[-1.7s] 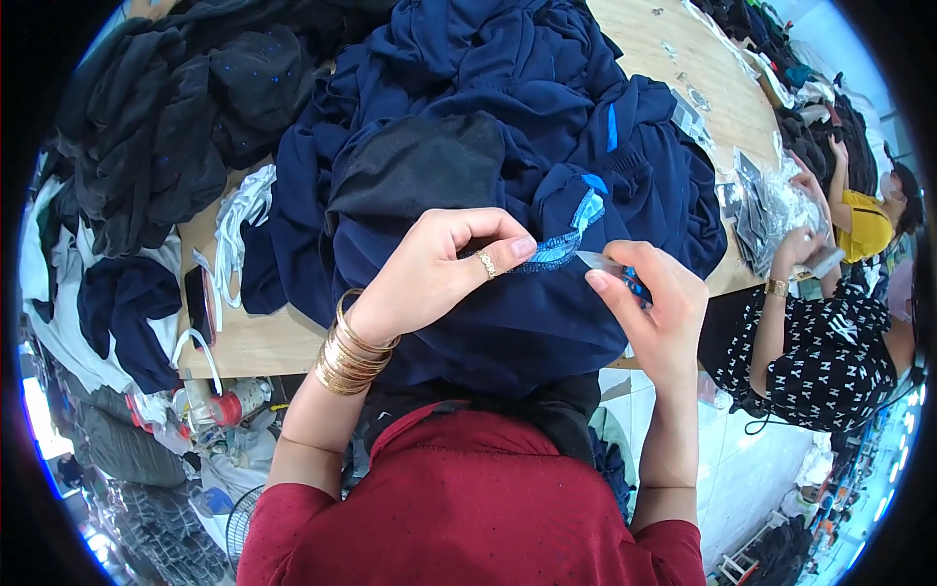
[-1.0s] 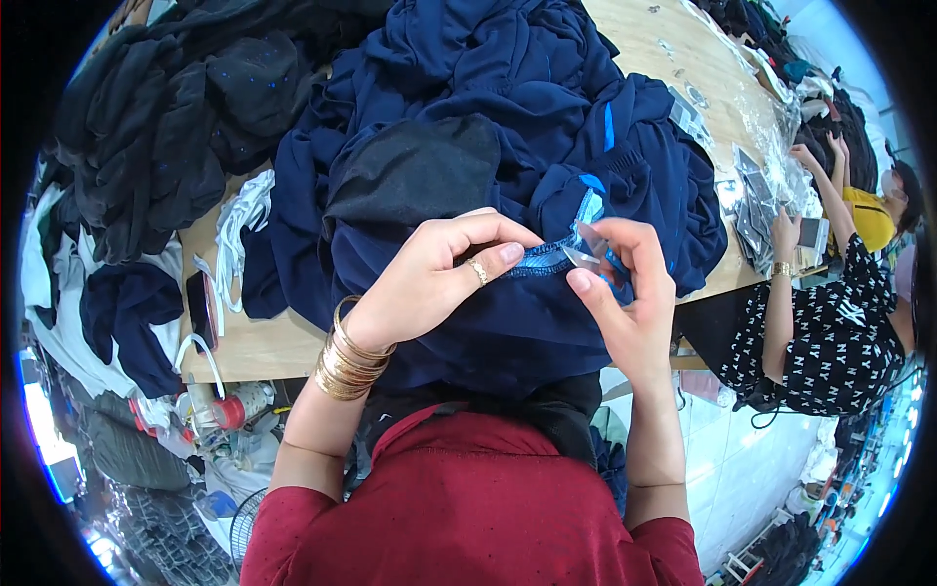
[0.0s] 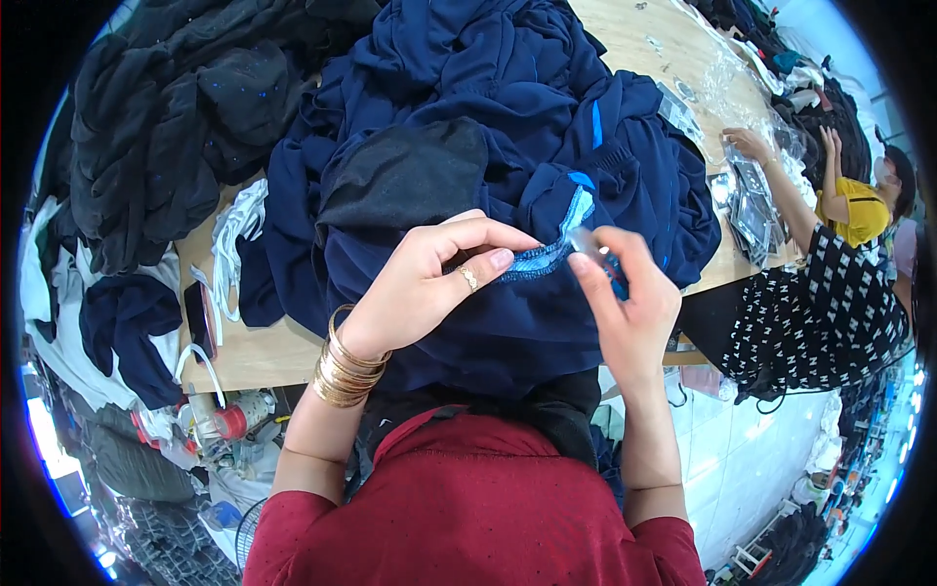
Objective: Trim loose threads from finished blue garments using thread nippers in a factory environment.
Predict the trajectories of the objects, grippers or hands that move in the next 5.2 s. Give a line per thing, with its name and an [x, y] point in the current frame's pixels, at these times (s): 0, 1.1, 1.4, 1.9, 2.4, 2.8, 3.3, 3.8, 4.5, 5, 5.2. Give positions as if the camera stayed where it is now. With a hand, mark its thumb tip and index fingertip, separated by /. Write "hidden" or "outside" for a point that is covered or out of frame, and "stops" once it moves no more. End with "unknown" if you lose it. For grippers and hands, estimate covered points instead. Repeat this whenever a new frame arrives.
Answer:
blue-handled thread nippers: [602, 256] [594, 325] [618, 294] [613, 276] [603, 292] [596, 294] [614, 279] [641, 259] [592, 325] [639, 268] [598, 295]
left hand: [508, 258]/[528, 247] [506, 265]/[513, 256] [505, 265]/[519, 259] [506, 270]/[518, 267] [505, 275]/[520, 269] [505, 275]/[519, 270] [508, 270]/[515, 264] [513, 266]/[519, 264] [516, 254]/[525, 263] [525, 246]/[519, 269] [525, 246]/[518, 264]
right hand: [572, 260]/[594, 244] [560, 283]/[577, 279] [559, 286]/[570, 266] [563, 278]/[572, 268] [572, 297]/[595, 276] [566, 297]/[591, 277] [570, 291]/[594, 262] [604, 235]/[606, 227] [555, 293]/[563, 267] [583, 263]/[589, 253] [553, 278]/[562, 259]

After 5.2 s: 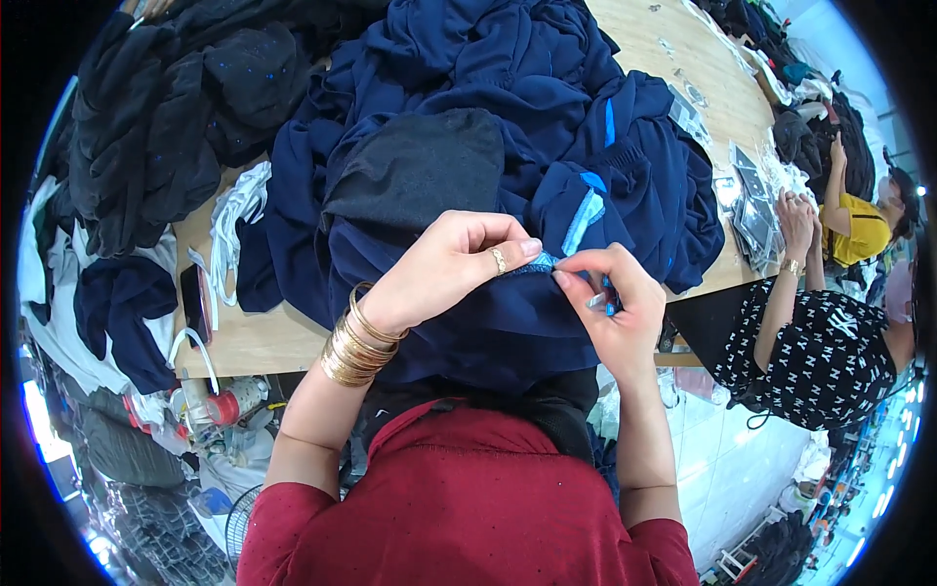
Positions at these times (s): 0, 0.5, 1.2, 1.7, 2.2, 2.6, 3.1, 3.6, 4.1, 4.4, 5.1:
blue-handled thread nippers: [605, 297] [634, 292] [607, 297] [599, 301] [596, 311] [594, 310] [591, 302] [595, 300] [591, 302] [585, 300] [600, 297]
navy garment with light blue seam: [501, 302] [518, 309] [507, 319] [502, 327] [501, 338] [501, 337] [504, 329] stops
left hand: [535, 245]/[525, 262] [499, 291]/[508, 259] [525, 289]/[525, 269] [527, 304]/[522, 284] [523, 312]/[520, 295] [522, 312]/[523, 293] [524, 306]/[525, 286] stops
right hand: [560, 278]/[571, 259] [587, 281]/[591, 264] [567, 291]/[573, 279] [561, 297]/[573, 275] [566, 319]/[589, 294] [563, 317]/[583, 296] [564, 307]/[583, 292] [574, 306]/[596, 286] [563, 309]/[591, 286] [564, 304]/[588, 283] [567, 301]/[591, 274]

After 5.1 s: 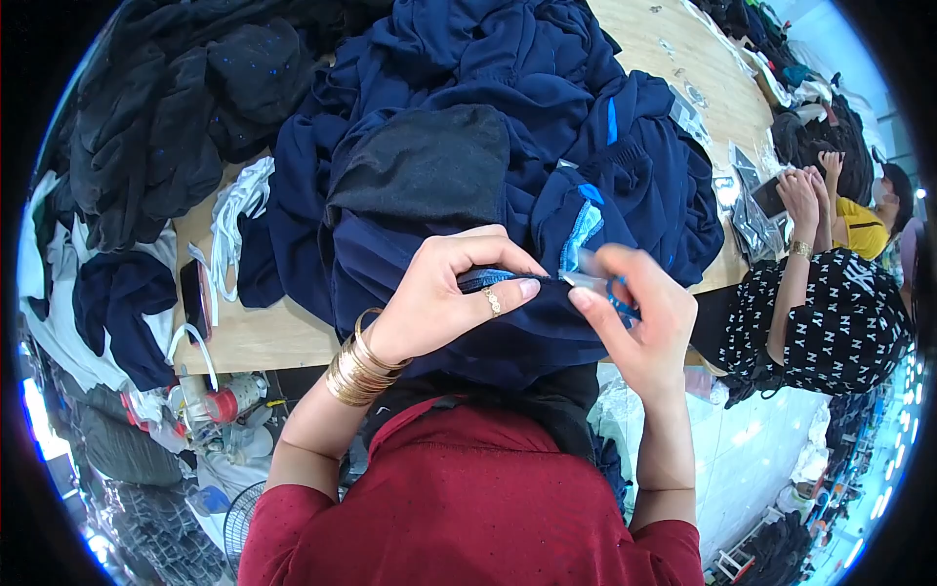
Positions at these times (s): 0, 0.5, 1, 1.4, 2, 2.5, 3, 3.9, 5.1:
blue-handled thread nippers: [606, 290] [624, 319] [606, 299] [596, 308] [639, 294] [593, 288] [570, 289] [550, 278] [634, 307]
left hand: [531, 291]/[535, 278] [462, 265]/[487, 247] [514, 288]/[524, 269] [514, 291]/[522, 275] [514, 296]/[516, 281] [508, 290]/[515, 279] [509, 275]/[515, 272] [507, 270]/[511, 267] [494, 292]/[498, 281]
right hand: [573, 294]/[597, 267] [576, 291]/[588, 278] [562, 309]/[586, 266] [550, 319]/[575, 267] [583, 279]/[603, 238] [553, 292]/[569, 263] [549, 304]/[568, 264] [552, 294]/[568, 265] [594, 286]/[611, 266]

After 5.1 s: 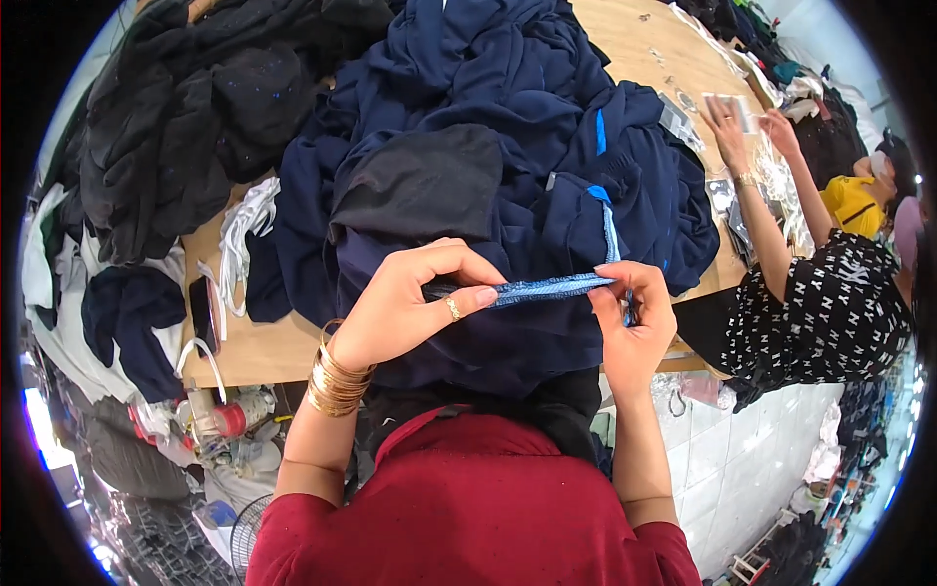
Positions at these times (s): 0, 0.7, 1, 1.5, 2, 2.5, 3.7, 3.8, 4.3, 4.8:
blue-handled thread nippers: [627, 306] [602, 294] [627, 271] [651, 260] [651, 260] [499, 284] [491, 248] [491, 249] [492, 250] [482, 282]
navy garment with light blue seam: [505, 315] [493, 322] [487, 310] [462, 301] [461, 299] [443, 303] [434, 309] [435, 310] [436, 313] [427, 318]
left hand: [489, 296]/[493, 285] [486, 304]/[502, 290] [453, 282]/[461, 260] [405, 253]/[414, 234] [418, 257]/[419, 235] [431, 260]/[427, 247] [430, 268]/[417, 255] [430, 271]/[420, 258] [433, 272]/[422, 256] [428, 278]/[420, 260]
right hand: [588, 289]/[602, 268] [552, 310]/[559, 291] [575, 285]/[583, 278] [608, 259]/[609, 251] [620, 256]/[618, 253] [490, 267]/[479, 237] [455, 256]/[455, 255] [455, 254]/[456, 255] [459, 259]/[454, 257] [460, 298]/[471, 259]

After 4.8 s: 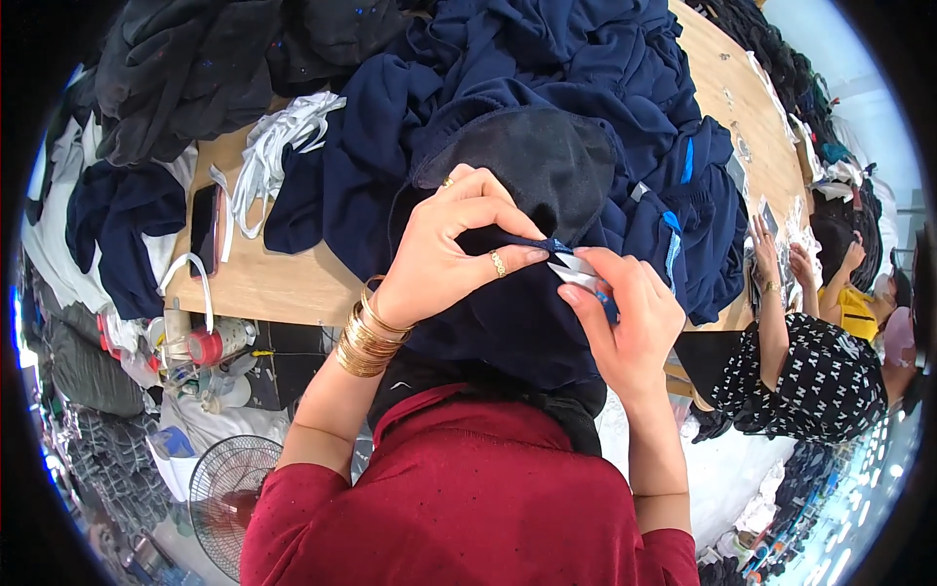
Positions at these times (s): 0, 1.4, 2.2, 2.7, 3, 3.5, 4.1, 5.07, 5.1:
blue-handled thread nippers: [589, 278] [582, 269] [572, 272] [597, 267] [734, 295] [711, 307] [684, 309] [704, 310] [705, 310]
navy garment with light blue seam: [520, 300] [517, 302] [516, 307] [521, 309] [545, 284] [552, 285] [589, 300] [604, 275] [604, 274]
left hand: [530, 258]/[529, 237] [529, 265]/[531, 242] [522, 262]/[535, 244] [526, 263]/[532, 243] [452, 219]/[454, 198] [433, 260]/[439, 228] [595, 279]/[618, 264] [569, 134]/[568, 138] [569, 133]/[568, 137]
right hand: [558, 288]/[585, 253] [562, 275]/[582, 250] [555, 278]/[575, 253] [575, 268]/[591, 245] [705, 267]/[712, 267] [699, 289]/[694, 285] [663, 298]/[662, 295] [680, 311]/[680, 313] [680, 311]/[679, 313]

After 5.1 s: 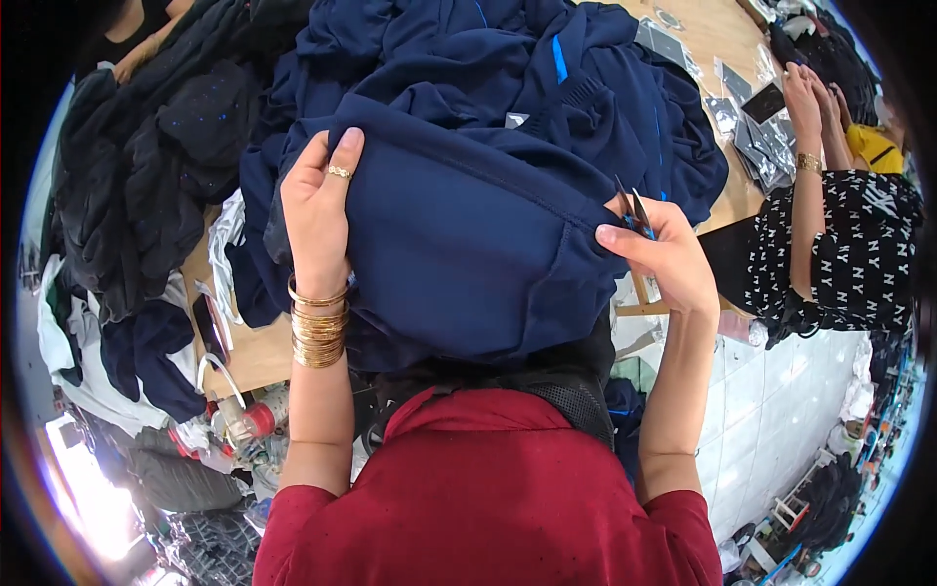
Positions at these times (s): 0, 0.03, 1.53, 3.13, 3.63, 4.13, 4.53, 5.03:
blue-handled thread nippers: [635, 220] [636, 219] [593, 246] [572, 274] [573, 271] [616, 277] [548, 296] [686, 203]
navy garment with light blue seam: [461, 242] [461, 241] [488, 291] [489, 287] [492, 288] [496, 294] [512, 214] [505, 238]
left hand: [353, 134]/[366, 133] [353, 133]/[365, 133] [533, 255]/[537, 249] [521, 239]/[532, 250] [524, 242]/[533, 248] [530, 257]/[540, 254] [499, 293]/[486, 278] [368, 208]/[357, 203]
right hand: [596, 236]/[606, 236] [597, 236]/[605, 236] [539, 256]/[546, 244] [556, 284]/[573, 252] [559, 282]/[575, 250] [556, 286]/[575, 223] [523, 303]/[539, 268] [643, 186]/[666, 187]

